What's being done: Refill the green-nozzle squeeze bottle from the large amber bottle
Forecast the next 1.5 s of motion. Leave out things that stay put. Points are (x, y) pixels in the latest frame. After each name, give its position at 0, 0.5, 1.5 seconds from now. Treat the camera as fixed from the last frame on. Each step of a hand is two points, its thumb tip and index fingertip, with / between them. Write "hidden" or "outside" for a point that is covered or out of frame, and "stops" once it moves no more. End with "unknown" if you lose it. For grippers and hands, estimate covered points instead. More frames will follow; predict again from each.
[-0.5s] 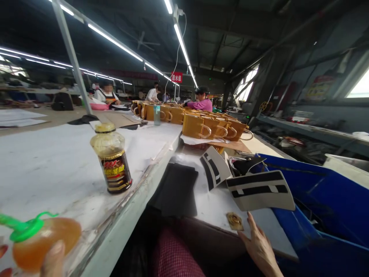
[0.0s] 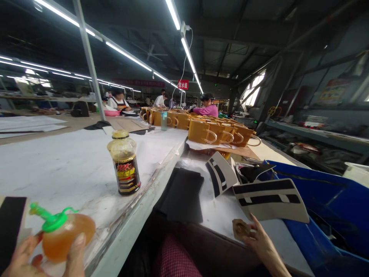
small brown stained scrap: (242, 229) (188, 163) (96, 120)
right hand: (239, 223)/(247, 213) (187, 167)/(199, 148) (121, 130)/(96, 114)

